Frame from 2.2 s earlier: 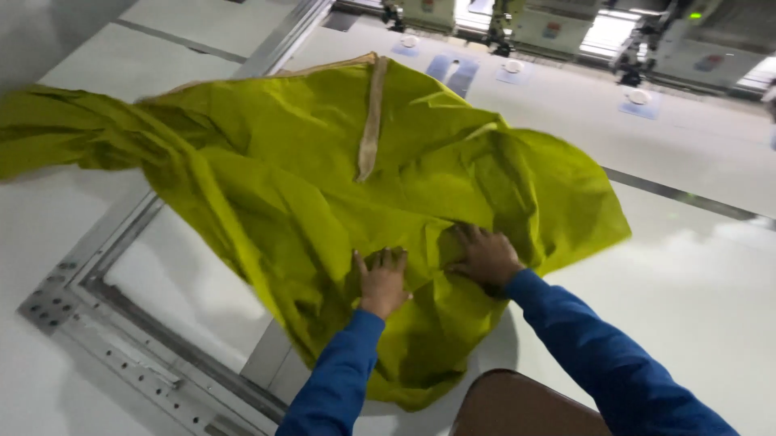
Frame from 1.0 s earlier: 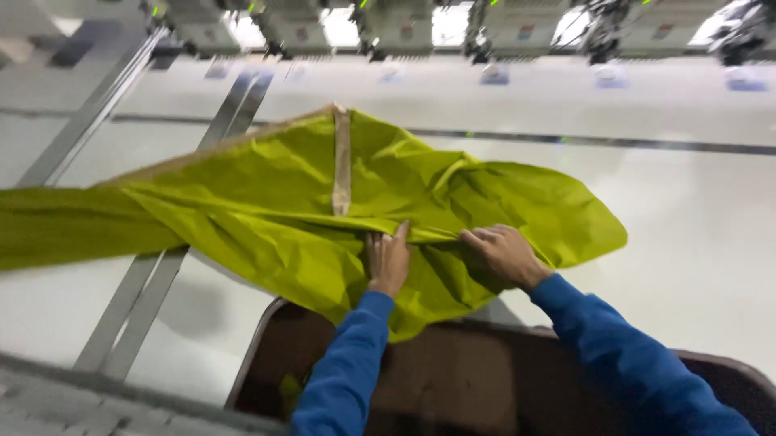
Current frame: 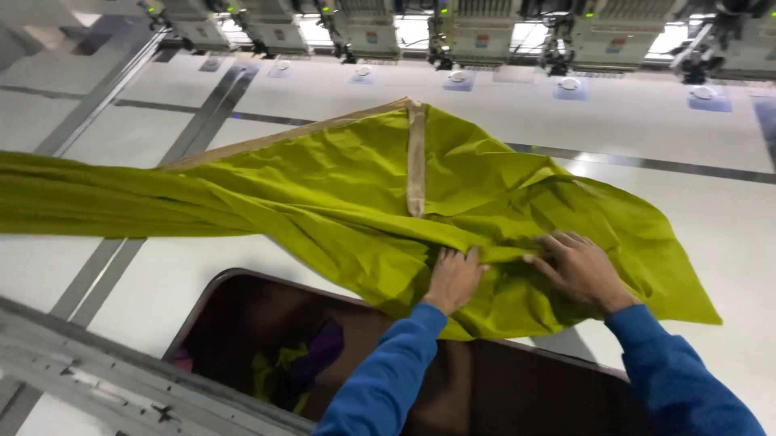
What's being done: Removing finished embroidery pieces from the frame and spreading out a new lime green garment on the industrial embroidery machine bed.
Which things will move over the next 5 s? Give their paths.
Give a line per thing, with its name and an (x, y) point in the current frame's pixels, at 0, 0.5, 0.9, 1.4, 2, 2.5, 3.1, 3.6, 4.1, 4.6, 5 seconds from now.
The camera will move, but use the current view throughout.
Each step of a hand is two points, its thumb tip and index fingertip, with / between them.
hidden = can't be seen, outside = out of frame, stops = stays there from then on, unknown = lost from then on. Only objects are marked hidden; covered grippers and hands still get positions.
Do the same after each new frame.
lime green fabric with beige trim: (406, 224) (347, 212) (325, 239) (368, 244) (360, 231) (334, 255) (314, 236) (328, 229) (338, 236) (325, 230) (302, 225)
left hand: (487, 265)/(475, 247) (432, 307)/(424, 295) (242, 236)/(214, 257) (301, 255)/(295, 255) (346, 270)/(350, 273) (342, 255)/(338, 257) (327, 265)/(353, 259) (407, 250)/(408, 251) (419, 259)/(418, 259) (295, 264)/(288, 292) (330, 274)/(326, 272)
right hand: (529, 263)/(534, 244) (382, 242)/(385, 235) (404, 260)/(407, 256) (409, 266)/(398, 239) (366, 250)/(351, 247) (401, 281)/(389, 246) (433, 255)/(411, 246) (454, 254)/(448, 224) (511, 248)/(504, 241) (436, 261)/(421, 241) (322, 284)/(300, 242)

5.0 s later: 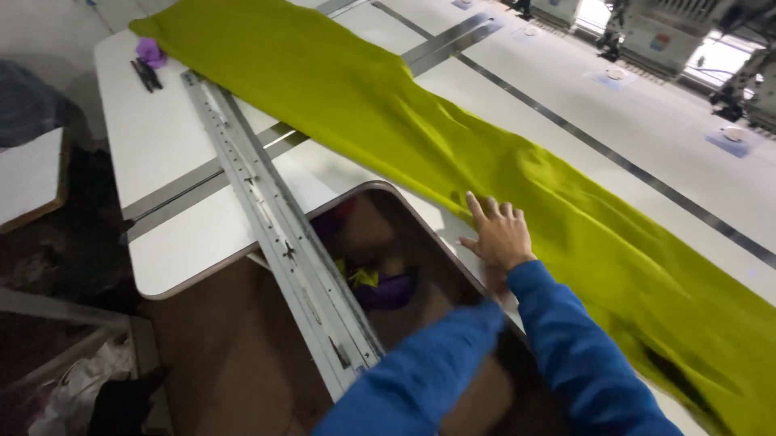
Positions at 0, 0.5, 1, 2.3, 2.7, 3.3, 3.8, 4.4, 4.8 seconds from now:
lime green fabric with beige trim: (485, 182) (475, 200) (506, 189) outside outside outside outside outside outside
left hand: (466, 239)/(462, 236) (429, 206)/(429, 208) (572, 305)/(575, 308) (373, 149)/(393, 147) (376, 145)/(398, 144) (464, 219)/(492, 217) (632, 296)/(663, 285) outside outside
right hand: (462, 242)/(470, 194) (575, 311)/(564, 288) (526, 273)/(532, 234) (372, 180)/(390, 185) (371, 174)/(389, 183) (444, 251)/(470, 267) (636, 345)/(683, 360) outside outside

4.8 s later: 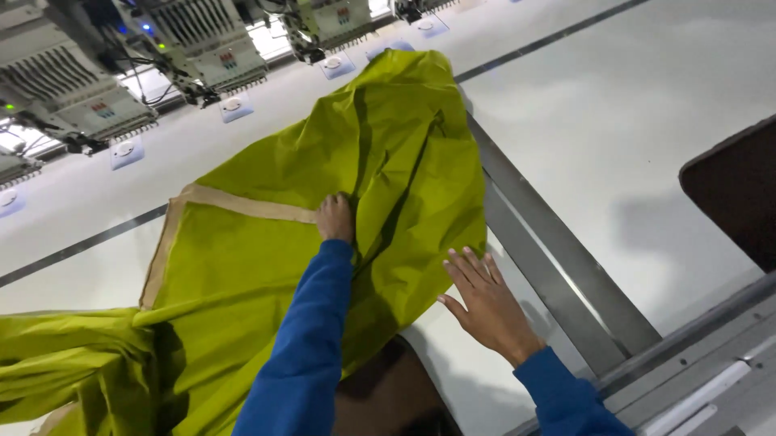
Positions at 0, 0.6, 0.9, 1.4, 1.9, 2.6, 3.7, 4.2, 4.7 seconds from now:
lime green fabric with beige trim: (285, 248) (307, 311) (360, 362) (483, 320) (589, 274) outside (296, 381) (405, 317) (496, 264)
left hand: (340, 207)/(341, 205) (447, 251)/(449, 241) (544, 300)/(552, 284) (644, 234)/(651, 221) (721, 195)/(726, 179) (763, 288)/outside (478, 252)/(481, 238) (588, 174)/(590, 163) (661, 135)/(663, 120)
right hand: (438, 299)/(445, 268) (568, 393)/(575, 343) outside/(690, 416) outside outside outside (700, 400)/(719, 355) (775, 316)/outside outside

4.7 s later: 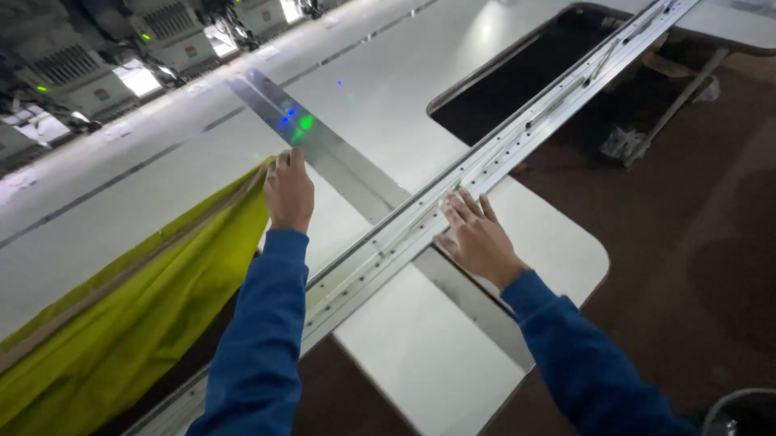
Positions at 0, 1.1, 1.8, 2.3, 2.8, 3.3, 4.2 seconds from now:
lime green fabric with beige trim: (133, 315) (176, 346) (141, 393) outside (92, 417) (156, 336) (307, 204)
left hand: (296, 171)/(298, 160) (320, 232)/(311, 216) (340, 241)/(329, 229) (295, 274)/(286, 271) (330, 253)/(321, 250) (351, 190)/(348, 185) (413, 126)/(412, 117)
right hand: (433, 241)/(441, 210) (435, 193)/(425, 169) (407, 195)/(388, 172) (373, 216)/(345, 200) (367, 201)/(339, 189) (378, 175)/(355, 156) (470, 109)/(462, 89)

